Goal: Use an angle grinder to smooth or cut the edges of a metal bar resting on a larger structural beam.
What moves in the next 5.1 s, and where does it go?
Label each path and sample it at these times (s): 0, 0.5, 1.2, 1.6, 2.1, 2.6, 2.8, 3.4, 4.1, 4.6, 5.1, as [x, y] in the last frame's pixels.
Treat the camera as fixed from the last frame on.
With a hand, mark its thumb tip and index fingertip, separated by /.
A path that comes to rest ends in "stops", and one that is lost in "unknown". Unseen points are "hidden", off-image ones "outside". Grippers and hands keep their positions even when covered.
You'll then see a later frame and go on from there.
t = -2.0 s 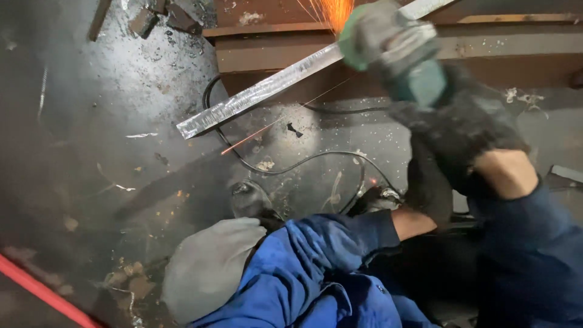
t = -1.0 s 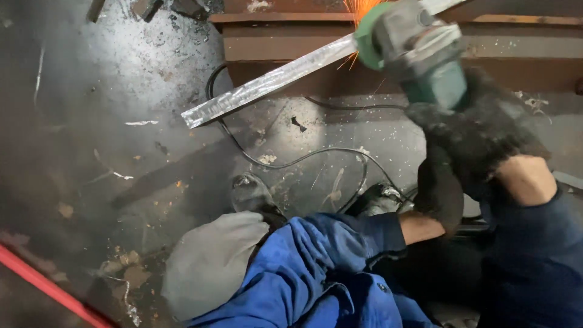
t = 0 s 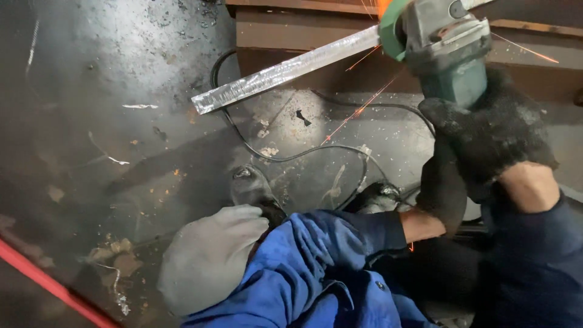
green angle grinder: [453, 80] [443, 75] [405, 87] [419, 85] [400, 83] [419, 86] [458, 73] [454, 62] [435, 61] [470, 40] [463, 37]
left hand: [439, 229]/[450, 227] [435, 143]/[447, 136] [450, 150]/[454, 142] [442, 145]/[449, 135] [419, 141]/[441, 136] [431, 144]/[451, 135] [444, 134]/[468, 144] [432, 123]/[470, 137] [430, 115]/[465, 115] [442, 97]/[481, 115] [443, 95]/[468, 122]
right hand: [496, 179]/[491, 172] [491, 174]/[486, 170] [476, 180]/[473, 178] [475, 180]/[475, 178] [466, 176]/[460, 170] [466, 186]/[464, 180] [479, 183]/[481, 178] [469, 171]/[471, 166] [470, 156]/[469, 155] [469, 116]/[457, 83] [476, 137]/[473, 135]

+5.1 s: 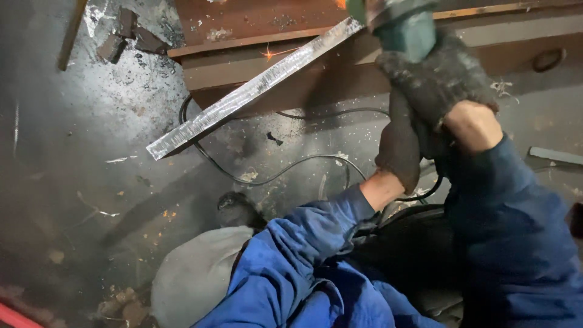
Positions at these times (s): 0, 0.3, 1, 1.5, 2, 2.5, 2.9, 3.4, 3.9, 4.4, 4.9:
green angle grinder: [407, 38] [384, 51] [422, 49] [421, 57] [413, 69] [408, 70] [406, 63] [386, 74] [374, 79] [362, 81] [364, 84]
left hand: [395, 97]/[427, 117] [384, 104]/[428, 108] [411, 107]/[447, 121] [411, 111]/[448, 126] [412, 122]/[449, 135] [413, 127]/[440, 129] [403, 120]/[443, 128] [391, 130]/[425, 123] [386, 135]/[418, 120] [379, 132]/[412, 120] [383, 135]/[414, 124]
right hand: [449, 126]/[446, 125] [436, 136]/[437, 134] [460, 138]/[459, 136] [457, 148]/[459, 144] [462, 154]/[463, 152] [458, 155]/[456, 152] [455, 149]/[453, 147] [447, 159]/[447, 156] [440, 167]/[442, 162] [433, 166]/[434, 160] [435, 165]/[429, 161]

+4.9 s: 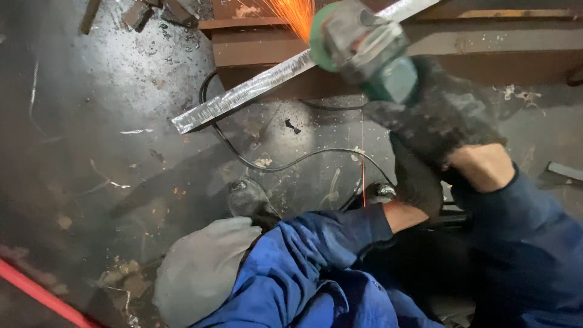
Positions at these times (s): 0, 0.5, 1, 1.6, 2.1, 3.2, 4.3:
green angle grinder: [390, 77] [397, 69] [411, 60] [397, 74] [396, 77] [463, 34] [478, 30]
left hand: [405, 132]/[439, 124] [397, 124]/[440, 120] [403, 120]/[442, 126] [409, 132]/[442, 134] [408, 136]/[436, 130] [456, 90]/[489, 104] [459, 104]/[462, 122]
right hand: [453, 169]/[447, 164] [449, 164]/[448, 157] [455, 162]/[454, 157] [458, 167]/[457, 163] [460, 172]/[467, 168] [473, 106]/[473, 97] [511, 2]/outside

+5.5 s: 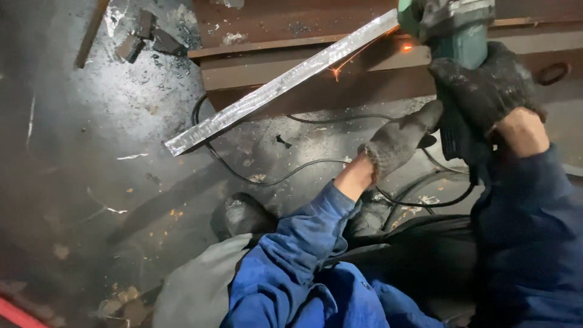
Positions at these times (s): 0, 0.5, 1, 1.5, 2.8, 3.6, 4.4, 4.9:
green angle grinder: [458, 49] [456, 40] [441, 47] [436, 59] [405, 64] [438, 41] [446, 38] [450, 47]
left hand: [431, 126]/[442, 114] [436, 86]/[473, 97] [425, 98]/[462, 125] [426, 109]/[454, 115] [402, 118]/[438, 111] [415, 96]/[455, 91] [418, 101]/[448, 99] [417, 118]/[448, 123]
right hand: [431, 78]/[456, 61] [428, 62]/[462, 48] [414, 69]/[454, 57] [424, 80]/[432, 69] [393, 89]/[421, 61] [407, 66]/[439, 53] [413, 68]/[447, 55] [397, 100]/[430, 65]

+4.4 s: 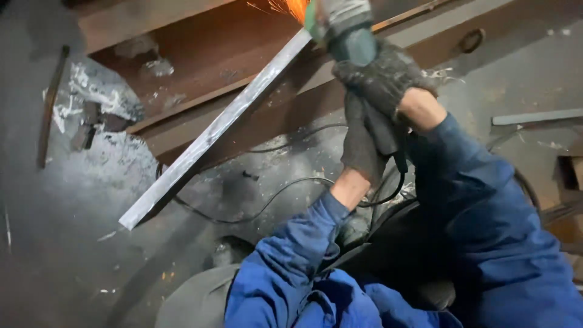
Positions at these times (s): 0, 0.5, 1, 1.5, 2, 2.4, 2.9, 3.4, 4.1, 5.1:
green angle grinder: [353, 47] [359, 55] [351, 67] [335, 74] [331, 80] [328, 79] [333, 62] [343, 47] [324, 69] [349, 46]
left hand: [352, 108]/[379, 96] [358, 122]/[386, 118] [356, 126]/[386, 124] [350, 116]/[381, 111] [352, 139]/[380, 142] [346, 136]/[376, 138] [343, 108]/[377, 96] [341, 102]/[378, 100] [334, 111]/[366, 95] [344, 103]/[381, 100]
right hand: [333, 82]/[363, 60] [326, 115]/[349, 74] [328, 106]/[354, 68] [321, 109]/[341, 74] [320, 107]/[341, 76] [319, 104]/[342, 75] [317, 86]/[343, 62] unknown

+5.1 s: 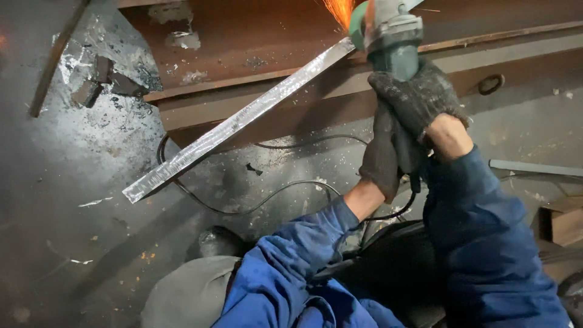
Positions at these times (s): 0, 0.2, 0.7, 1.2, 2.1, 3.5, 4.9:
green angle grinder: [395, 62] [374, 84] [378, 89] [387, 79] [382, 76] [363, 82] [333, 109]
left hand: [378, 116]/[413, 121] [376, 123]/[413, 124] [380, 126]/[415, 127] [377, 122]/[416, 122] [374, 127]/[409, 124] [362, 142]/[396, 138] [345, 151]/[376, 135]
right hand: [375, 82]/[404, 70] [381, 91]/[402, 67] [403, 142]/[396, 119] [369, 116]/[387, 101] [374, 115]/[395, 91] [410, 150]/[395, 139] [406, 176]/[409, 175]

